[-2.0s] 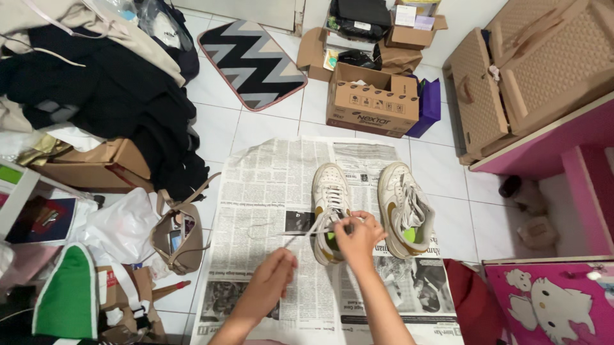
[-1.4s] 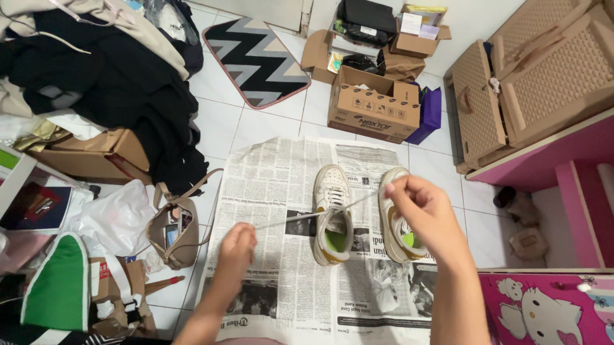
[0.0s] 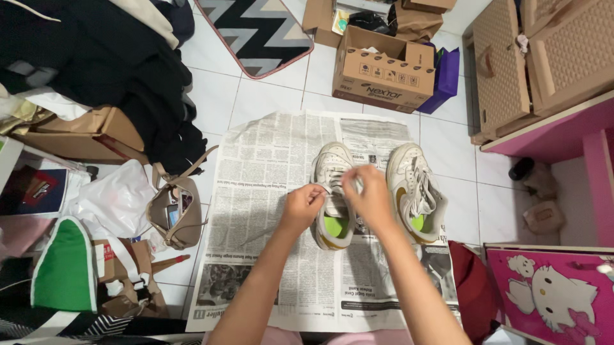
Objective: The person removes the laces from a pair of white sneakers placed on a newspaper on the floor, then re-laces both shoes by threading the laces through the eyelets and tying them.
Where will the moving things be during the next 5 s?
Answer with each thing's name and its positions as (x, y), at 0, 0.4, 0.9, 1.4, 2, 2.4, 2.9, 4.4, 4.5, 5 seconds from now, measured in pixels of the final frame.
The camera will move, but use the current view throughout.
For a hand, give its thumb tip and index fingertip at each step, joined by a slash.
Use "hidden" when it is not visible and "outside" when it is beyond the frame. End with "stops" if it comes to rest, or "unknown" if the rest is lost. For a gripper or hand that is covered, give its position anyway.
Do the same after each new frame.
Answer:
white shoelace: (333, 188) (330, 193) (328, 193) (329, 198) (330, 200) (329, 197) (329, 197) (336, 197) stops
left hand: (324, 196)/(323, 193) (326, 201)/(318, 193) (325, 210)/(317, 202) (325, 211)/(317, 203) (323, 213)/(316, 210) (324, 218)/(314, 218) (323, 218)/(316, 219) (324, 217)/(316, 220) (325, 217)/(316, 216) (329, 217)/(327, 197)
right hand: (346, 180)/(347, 177) (330, 202)/(332, 196) (329, 205)/(332, 200) (339, 206)/(346, 195) (355, 205)/(361, 202) (346, 208)/(350, 199) (347, 201)/(351, 201) (357, 205)/(357, 196) (348, 209)/(352, 196) (338, 209)/(341, 204)

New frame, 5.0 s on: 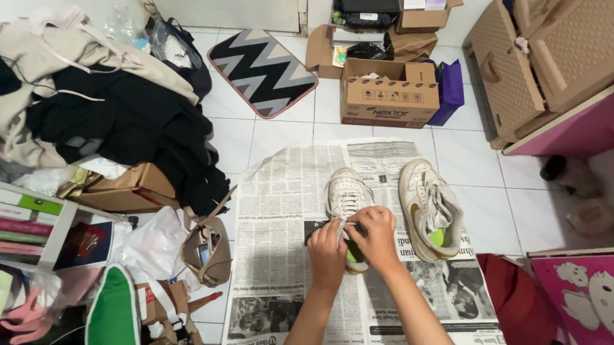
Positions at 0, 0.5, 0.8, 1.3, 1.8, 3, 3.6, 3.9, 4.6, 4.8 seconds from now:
white shoelace: (346, 213) (348, 210) (347, 214) (351, 218) (356, 230) (342, 218) (339, 206) (339, 208) (338, 208) (340, 213)
left hand: (341, 237)/(337, 217) (341, 236)/(338, 219) (339, 233)/(335, 220) (365, 252)/(364, 225) (340, 203)/(338, 211) (288, 250)/(283, 240) (339, 224)/(337, 209) (338, 226)/(336, 207) (340, 233)/(339, 211) (338, 234)/(336, 216)
right hand: (348, 228)/(351, 222) (354, 228)/(348, 222) (359, 227)/(357, 225) (431, 231)/(423, 226) (449, 278)/(438, 272) (351, 226)/(357, 220) (345, 223)/(346, 214) stops

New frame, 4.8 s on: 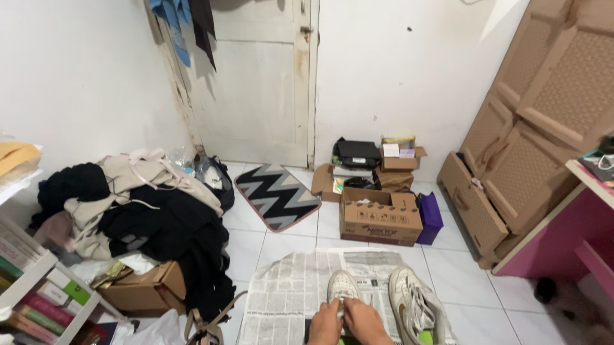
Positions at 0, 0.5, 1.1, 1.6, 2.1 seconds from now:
white shoelace: (342, 299) (346, 306) (350, 314) (354, 312) (347, 311)
left hand: (342, 321)/(339, 302) (343, 322)/(337, 312) (355, 337)/(348, 327) (342, 322)/(340, 314) (338, 320)/(332, 307)
right hand: (347, 310)/(346, 304) (353, 303)/(356, 301) (346, 305)/(347, 302) (363, 290)/(360, 292) (345, 306)/(348, 298)

